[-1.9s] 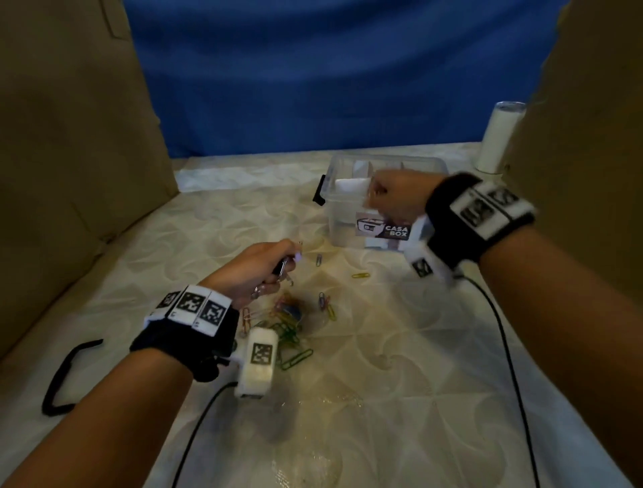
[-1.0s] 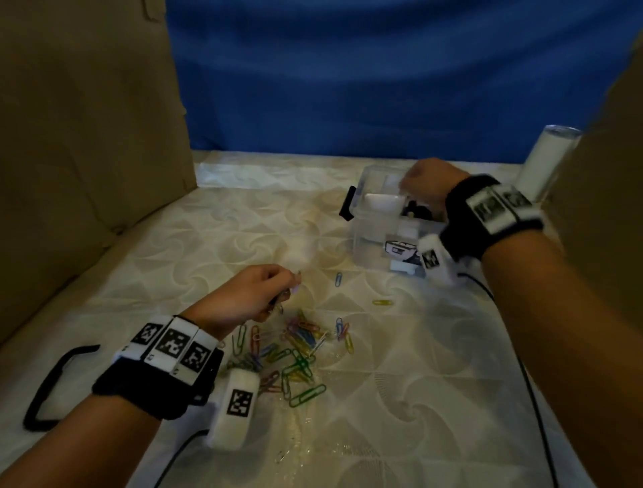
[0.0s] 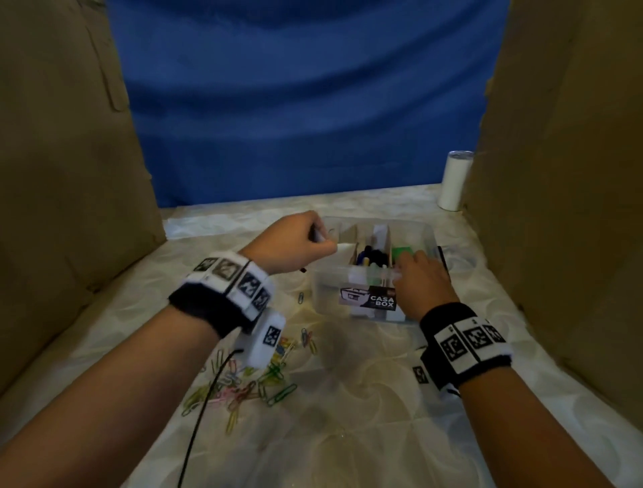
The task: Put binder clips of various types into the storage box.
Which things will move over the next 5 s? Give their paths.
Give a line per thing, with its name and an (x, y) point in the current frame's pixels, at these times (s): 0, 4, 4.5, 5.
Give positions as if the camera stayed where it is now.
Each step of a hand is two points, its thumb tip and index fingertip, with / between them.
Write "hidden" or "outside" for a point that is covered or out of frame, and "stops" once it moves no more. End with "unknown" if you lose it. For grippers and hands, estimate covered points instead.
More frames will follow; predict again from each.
clear plastic storage box: (374, 270) (376, 272) (375, 260) (376, 251)
left hand: (337, 240)/(327, 239) (330, 247)/(332, 244) (317, 206)/(324, 192) (331, 307)/(330, 288)
right hand: (403, 277)/(400, 264) (427, 267)/(451, 251) (427, 248)/(442, 242) (421, 241)/(442, 241)

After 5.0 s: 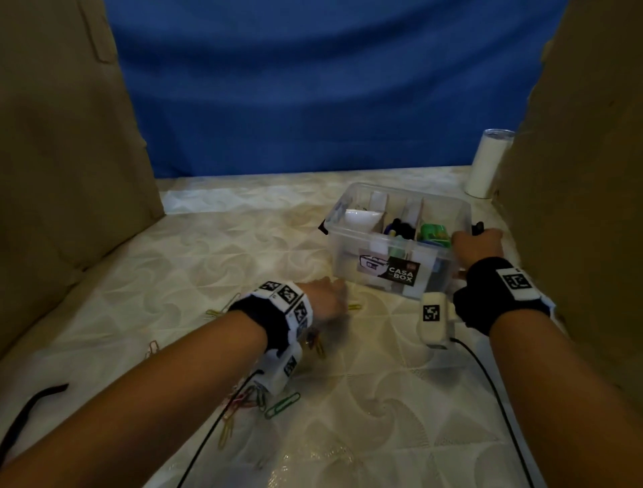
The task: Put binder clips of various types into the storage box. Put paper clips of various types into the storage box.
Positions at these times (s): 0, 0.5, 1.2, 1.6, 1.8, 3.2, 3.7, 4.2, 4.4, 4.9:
clear plastic storage box: (396, 242) (387, 260) (389, 274) stops
pile of colored paper clips: (256, 392) (232, 358) (221, 396) (207, 396) (214, 398) (239, 416) (241, 406) (247, 406) (249, 411) (236, 408)
left hand: (343, 305)/(343, 282) (307, 395)/(309, 357) (206, 401)/(208, 361) (165, 390)/(164, 356) (184, 421)/(199, 368) (202, 386)/(214, 331) (201, 379)/(220, 341) (193, 381)/(217, 349) (225, 439)/(238, 379) (204, 463)/(226, 379)
right hand: (451, 237)/(475, 237) (445, 257)/(461, 255) (262, 396)/(290, 345) (253, 412)/(264, 359) (255, 377)/(260, 359) (253, 376)/(264, 349) (271, 368)/(257, 350) (270, 333)/(269, 315) (274, 412)/(262, 374) (250, 450)/(253, 376)

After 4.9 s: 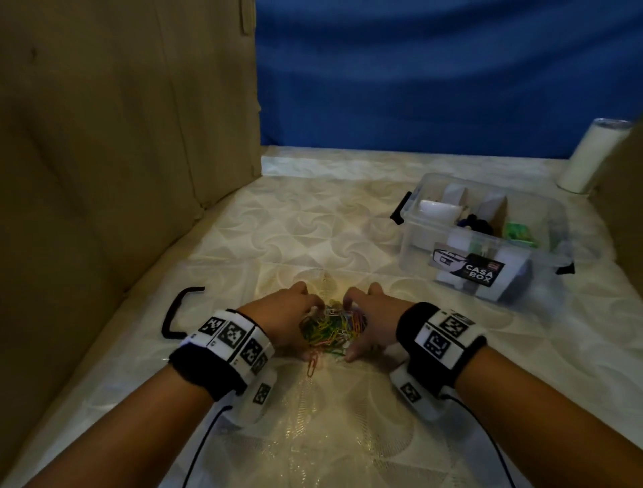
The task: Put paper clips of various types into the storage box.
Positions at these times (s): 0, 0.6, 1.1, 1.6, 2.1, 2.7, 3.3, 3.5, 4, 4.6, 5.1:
small bunch of green and yellow paper clips: hidden hidden (311, 318) (302, 312) (402, 214) hidden hidden hidden hidden hidden hidden
left hand: (309, 360)/(323, 306) (315, 339)/(315, 321) (311, 328)/(311, 317) (304, 321)/(305, 315) (395, 217)/(391, 210) (444, 205)/(441, 198) (341, 270)/(360, 258) (316, 318)/(358, 300) (313, 360)/(330, 309) (312, 327)/(317, 314) (314, 315)/(319, 312)
right hand: (345, 358)/(346, 308) (382, 318)/(372, 317) (430, 203)/(440, 189) (419, 217)/(419, 215) (509, 229)/(552, 226) (511, 232)/(554, 224) (416, 269)/(434, 236) (356, 339)/(381, 309) (321, 370)/(348, 303) (349, 333)/(352, 326) (397, 260)/(395, 259)

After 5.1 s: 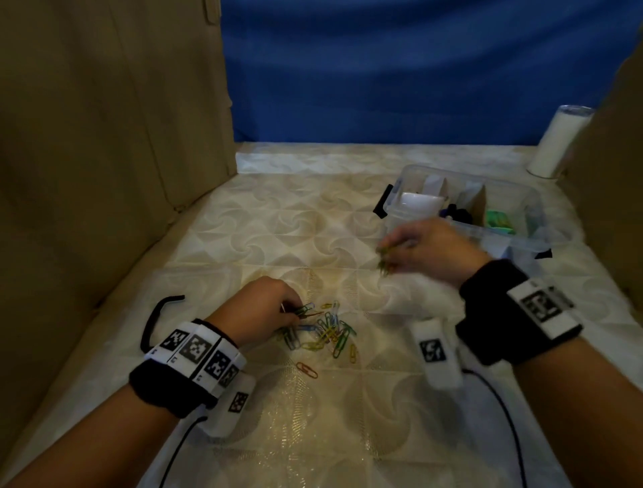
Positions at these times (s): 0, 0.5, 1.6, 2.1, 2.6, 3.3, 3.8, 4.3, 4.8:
pile of colored paper clips: (323, 332) (323, 332) (323, 332) (323, 332) (320, 330) (311, 329) (316, 326) (359, 258) hidden
left hand: (301, 316)/(306, 313) (298, 316)/(306, 309) (409, 212)/(411, 207) (403, 187)/(407, 190) (306, 384)/(289, 349) (309, 356)/(324, 311) (305, 338)/(314, 331) (349, 259)/(352, 254) (410, 193)/(411, 194)
right hand: (382, 256)/(380, 254) (390, 208)/(404, 203) (507, 217)/(519, 214) (505, 219)/(515, 211) (331, 335)/(352, 305) (307, 365)/(335, 309) (331, 330)/(330, 331) (364, 263)/(369, 268) (423, 197)/(420, 194)

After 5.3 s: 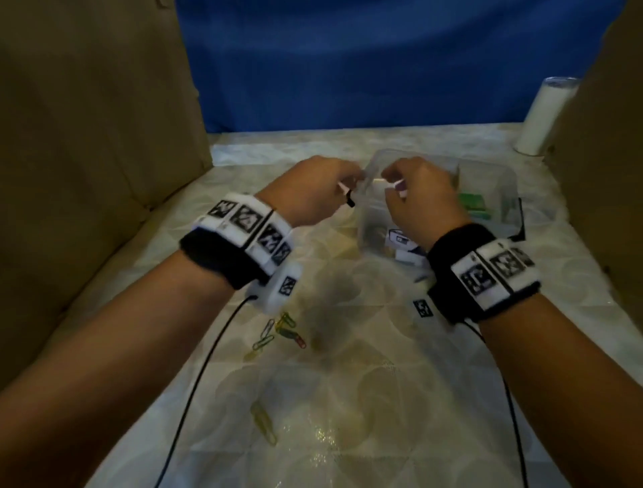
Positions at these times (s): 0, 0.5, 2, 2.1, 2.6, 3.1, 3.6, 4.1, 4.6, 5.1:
few colored paper clips: (278, 333) (278, 333) (278, 333) (278, 333) (278, 333) (273, 323) (278, 315) (246, 293) (247, 295) hidden
left hand: (345, 191)/(364, 176) (264, 436)/(276, 408) (238, 320)/(250, 309) (232, 308)/(242, 304) (256, 309)/(256, 322) (266, 333)/(261, 328) (271, 323)/(263, 316) (233, 288)/(227, 311) (233, 291)/(226, 318) (332, 196)/(319, 200)
right hand: (391, 186)/(384, 174) (292, 354)/(309, 325) (271, 335)/(284, 320) (273, 329)/(283, 327) (304, 294)/(303, 304) (277, 323)/(275, 312) (284, 333)/(293, 328) (287, 318)/(299, 331) (295, 304)/(309, 304) (305, 306)/(310, 303)

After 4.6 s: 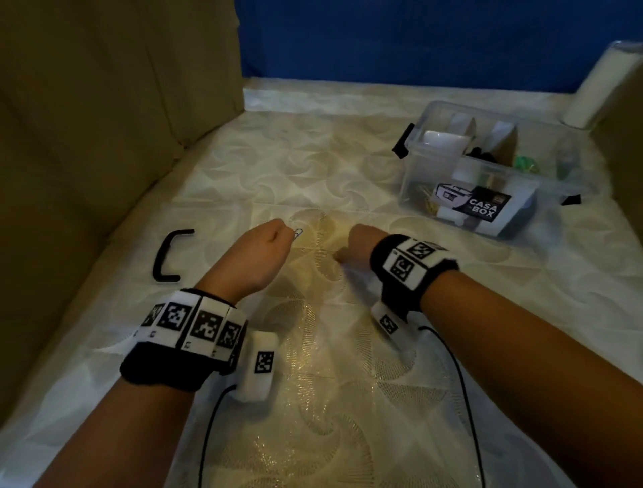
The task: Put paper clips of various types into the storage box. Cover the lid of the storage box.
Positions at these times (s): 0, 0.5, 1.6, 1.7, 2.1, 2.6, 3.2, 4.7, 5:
clear plastic storage box: (490, 173) (490, 173) (490, 173) (490, 173) (490, 173) (490, 173) (490, 173) (445, 182) (443, 182)
clear lid with black handle: (181, 254) (181, 254) (181, 254) (181, 254) (181, 254) (188, 266) (379, 91) (453, 138) (451, 140)
left hand: (289, 225)/(282, 251) (396, 138)/(379, 143) (331, 221)/(330, 206) (302, 238)/(300, 219) (212, 283)/(170, 265) (205, 312)/(146, 255) (322, 141)/(272, 83) (384, 144)/(376, 124) (386, 143)/(377, 122)
right hand: (337, 250)/(348, 252) (349, 251)/(350, 251) (415, 147)/(418, 152) (424, 125)/(423, 125) (263, 211)/(266, 207) (215, 213)/(232, 196) (472, 93)/(477, 87) (521, 144)/(514, 137) (518, 148)/(510, 136)

